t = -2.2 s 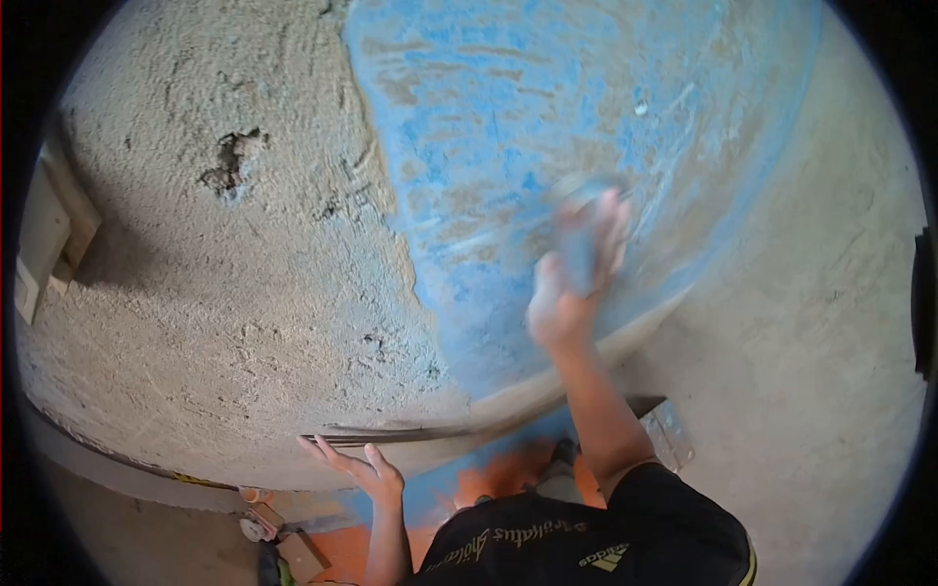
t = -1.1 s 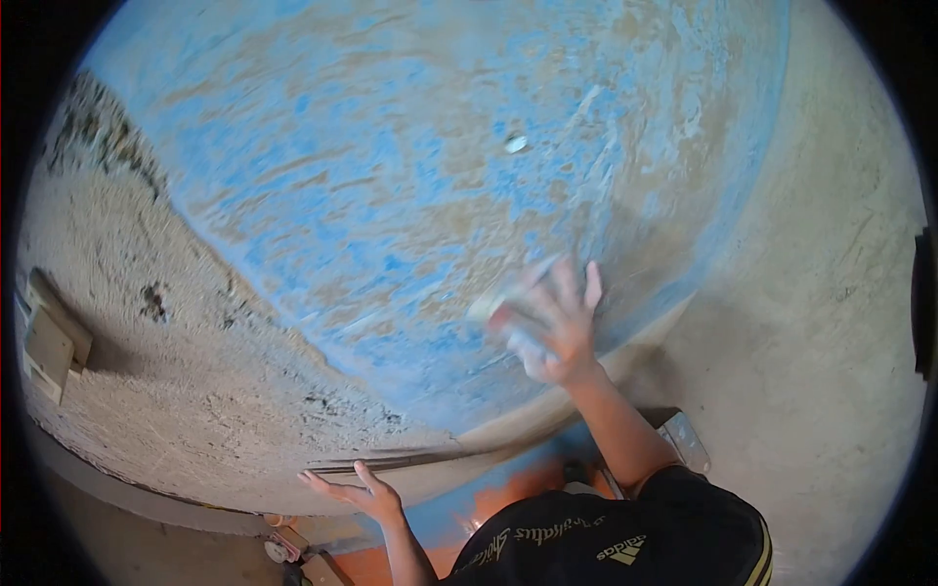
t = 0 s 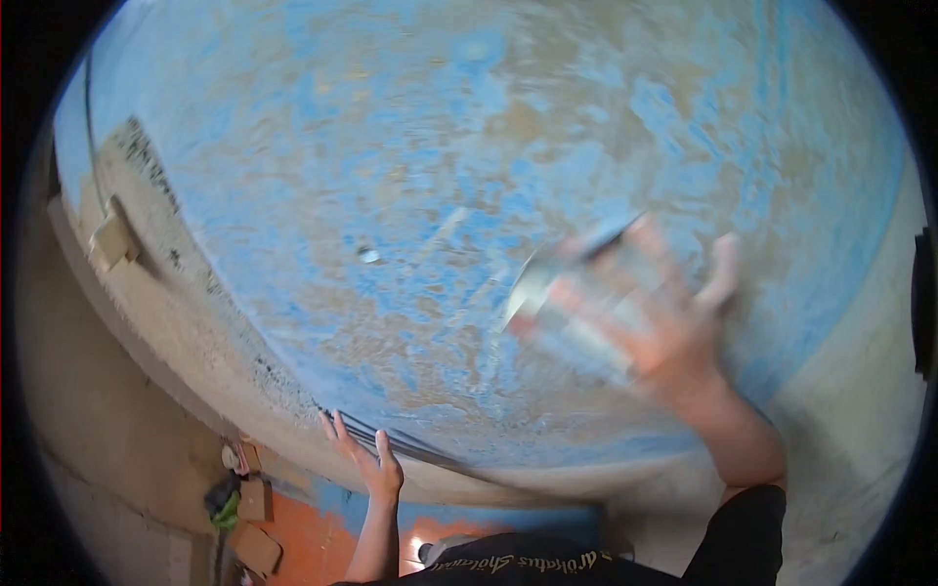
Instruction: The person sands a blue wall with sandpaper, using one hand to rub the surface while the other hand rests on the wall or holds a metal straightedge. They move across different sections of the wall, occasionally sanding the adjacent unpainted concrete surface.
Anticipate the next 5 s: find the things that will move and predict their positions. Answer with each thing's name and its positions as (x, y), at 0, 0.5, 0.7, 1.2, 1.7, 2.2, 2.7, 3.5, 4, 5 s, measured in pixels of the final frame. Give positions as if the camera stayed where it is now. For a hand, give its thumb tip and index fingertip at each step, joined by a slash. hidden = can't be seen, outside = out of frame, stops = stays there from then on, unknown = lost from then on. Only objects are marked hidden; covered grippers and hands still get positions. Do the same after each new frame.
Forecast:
sanding block wrapped in sandpaper: (583, 303) (554, 211) (515, 307) (556, 252) (405, 388) (271, 255) (273, 216) (297, 353) (341, 306) (589, 59)
left hand: (380, 429)/(333, 412) (402, 452)/(358, 431) (408, 460)/(365, 438) (415, 451)/(370, 427) (349, 442)/(305, 421) (287, 424)/(254, 404) (295, 437)/(266, 408) (298, 438)/(266, 409) (305, 439)/(270, 415) (289, 310)/(234, 257)
right hand: (597, 314)/(576, 272) (549, 286)/(493, 261) (536, 324)/(488, 320) (526, 374)/(489, 368) (440, 380)/(392, 374) (285, 294)/(256, 275) (292, 236)/(257, 228) (332, 330)/(280, 320) (371, 308)/(315, 309) (616, 131)/(575, 67)

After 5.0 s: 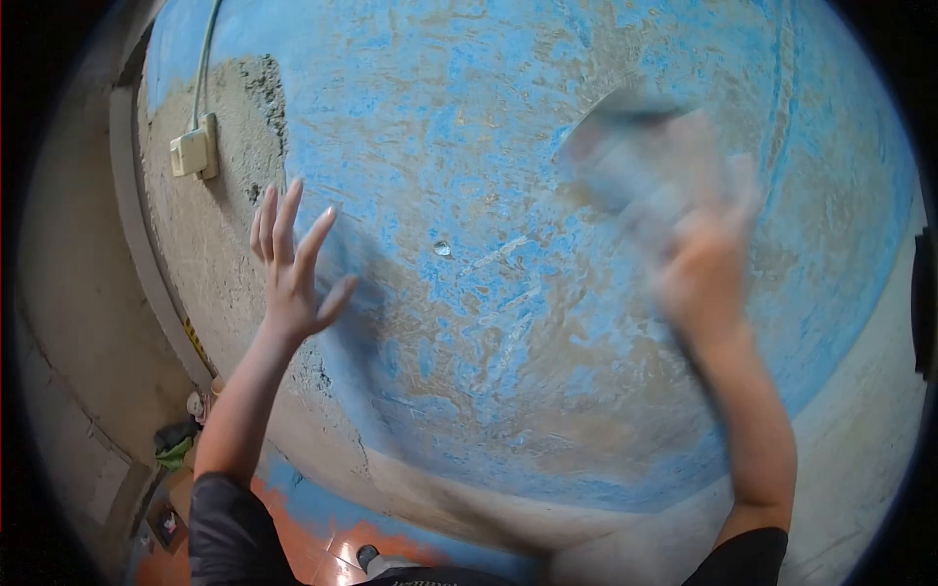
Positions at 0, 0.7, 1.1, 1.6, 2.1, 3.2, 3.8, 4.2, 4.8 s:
sanding block wrapped in sandpaper: (638, 164) (537, 74) (353, 106) (374, 14) (317, 87) (355, 115) (469, 30) (604, 30) (694, 106)
left hand: (357, 272)/(335, 211) (297, 119)/(286, 64) (277, 98)/(259, 50) (265, 105)/(247, 60) (260, 105)/(243, 62) (264, 103)/(247, 62) (263, 103)/(246, 62) (272, 150)/(269, 93) (431, 252)/(432, 177)
right hand: (641, 214)/(628, 167) (536, 132)/(514, 72) (373, 130)/(334, 111) (392, 78)/(347, 41) (339, 120)/(295, 85) (383, 151)/(331, 116) (457, 66)/(463, 17) (592, 66)/(606, 9) (689, 155)/(682, 89)

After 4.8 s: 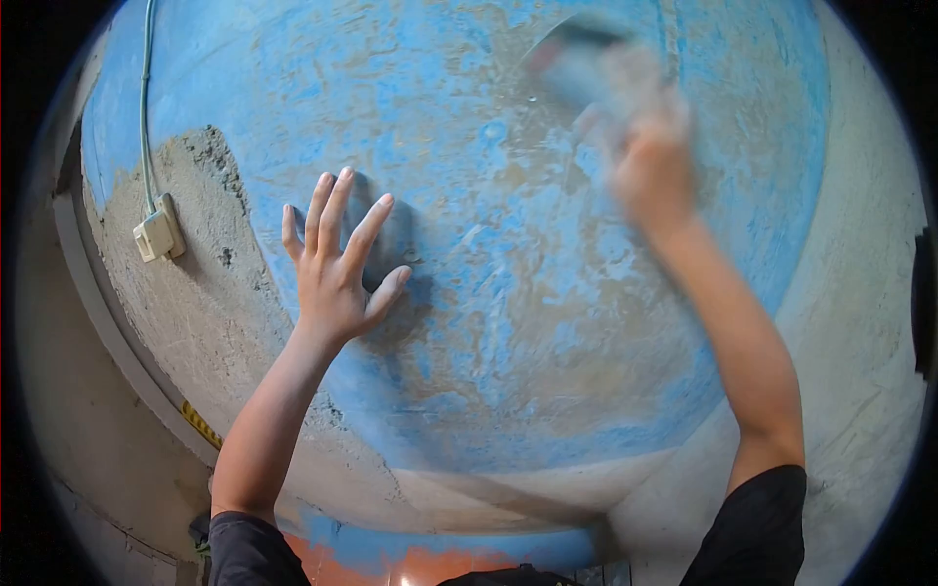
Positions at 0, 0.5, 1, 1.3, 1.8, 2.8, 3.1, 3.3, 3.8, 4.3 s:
sanding block wrapped in sandpaper: (589, 76) (683, 81) (725, 94) (583, 406) (512, 392) (512, 389) (563, 413) (639, 396) (700, 377) (685, 372)
left hand: (403, 262)/(388, 198) (413, 263)/(399, 201) (415, 274)/(396, 217) (429, 340)/(393, 300) (380, 421)/(338, 400) (330, 419)/(296, 397) (329, 418)/(296, 396) (327, 415)/(296, 395) (381, 422)/(337, 406) (447, 439)/(398, 423)
right hand: (597, 117)/(575, 66) (674, 113)/(677, 76) (705, 135)/(722, 91) (570, 420)/(566, 396) (499, 404)/(530, 373) (473, 388)/(517, 372) (508, 413)/(545, 399) (618, 390)/(642, 378) (679, 368)/(707, 358) (671, 372)/(686, 346)

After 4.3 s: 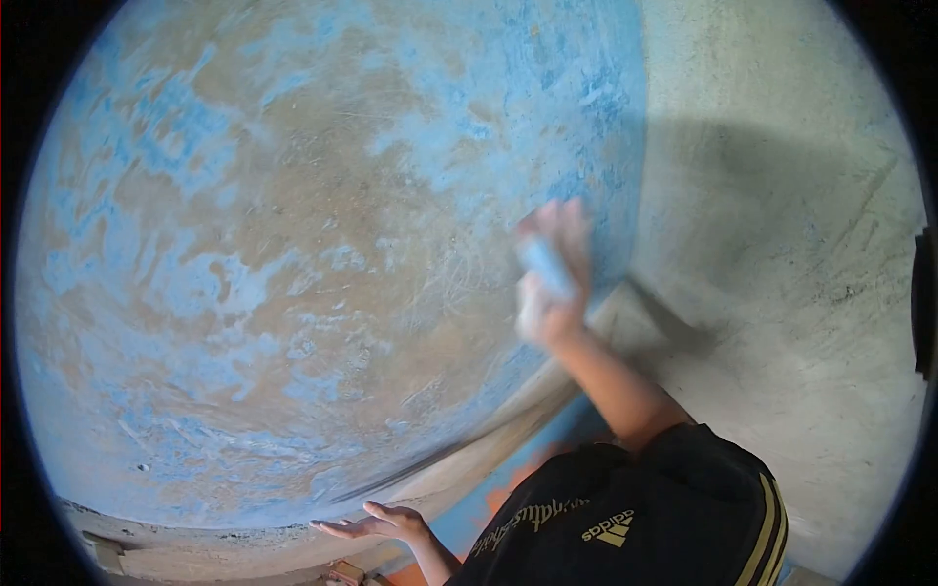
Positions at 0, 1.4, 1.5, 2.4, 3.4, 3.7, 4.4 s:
sanding block wrapped in sandpaper: (550, 252) (568, 235) (608, 189) (618, 188) (376, 387) (383, 405) (297, 484)
left hand: (363, 503)/(318, 522) (384, 507)/(332, 510) (386, 508)/(334, 510) (376, 491)/(330, 500) (287, 543)/(262, 554) (283, 543)/(254, 546) (291, 547)/(260, 547)
right hand: (527, 265)/(523, 214) (584, 225)/(563, 201) (583, 211)/(566, 190) (545, 248)/(527, 233) (363, 399)/(364, 354) (349, 414)/(339, 396) (291, 522)/(273, 495)

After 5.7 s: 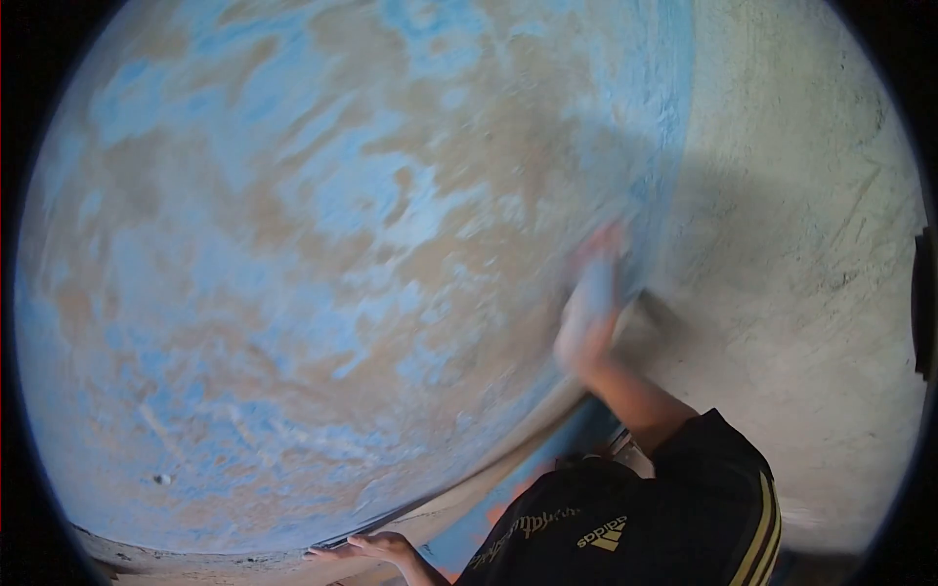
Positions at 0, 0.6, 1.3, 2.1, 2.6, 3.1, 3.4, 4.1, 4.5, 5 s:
sanding block wrapped in sandpaper: (598, 271) (573, 291) (553, 331) (493, 385) (321, 538) (461, 404) (497, 386) (611, 296) (607, 288) (662, 232)
right hand: (568, 294)/(576, 251) (584, 302)/(575, 269) (563, 317)/(563, 272) (450, 423)/(452, 381) (327, 542)/(323, 505) (423, 433)/(428, 381) (450, 417)/(455, 381) (565, 329)/(554, 316) (618, 275)/(608, 272) (623, 271)/(617, 261)

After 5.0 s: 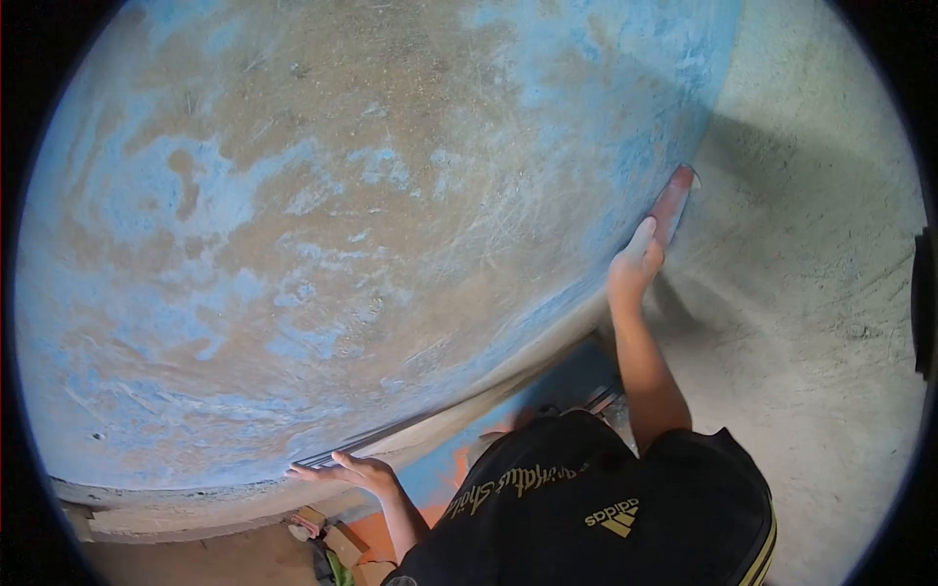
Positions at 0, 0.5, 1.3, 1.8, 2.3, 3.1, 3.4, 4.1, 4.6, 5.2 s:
sanding block wrapped in sandpaper: (671, 205) (498, 324) (420, 357) (234, 438) (248, 436) (651, 149) (688, 122) (638, 156) (581, 209) (220, 439)
left hand: (333, 451)/(290, 464) (343, 450)/(294, 463) (253, 508)/(222, 520) (259, 517)/(227, 526) (262, 523)/(233, 534) (303, 514)/(264, 534) (343, 489)/(296, 509) (342, 456)/(292, 463) unknown
right hand: (618, 239)/(613, 225) (524, 309)/(525, 318) (366, 388)/(364, 357) (247, 458)/(221, 427) (249, 445)/(238, 403) (555, 193)/(558, 165) (643, 149)/(648, 109) (609, 182)/(621, 138) (521, 246)/(518, 202) (244, 446)/(203, 444)

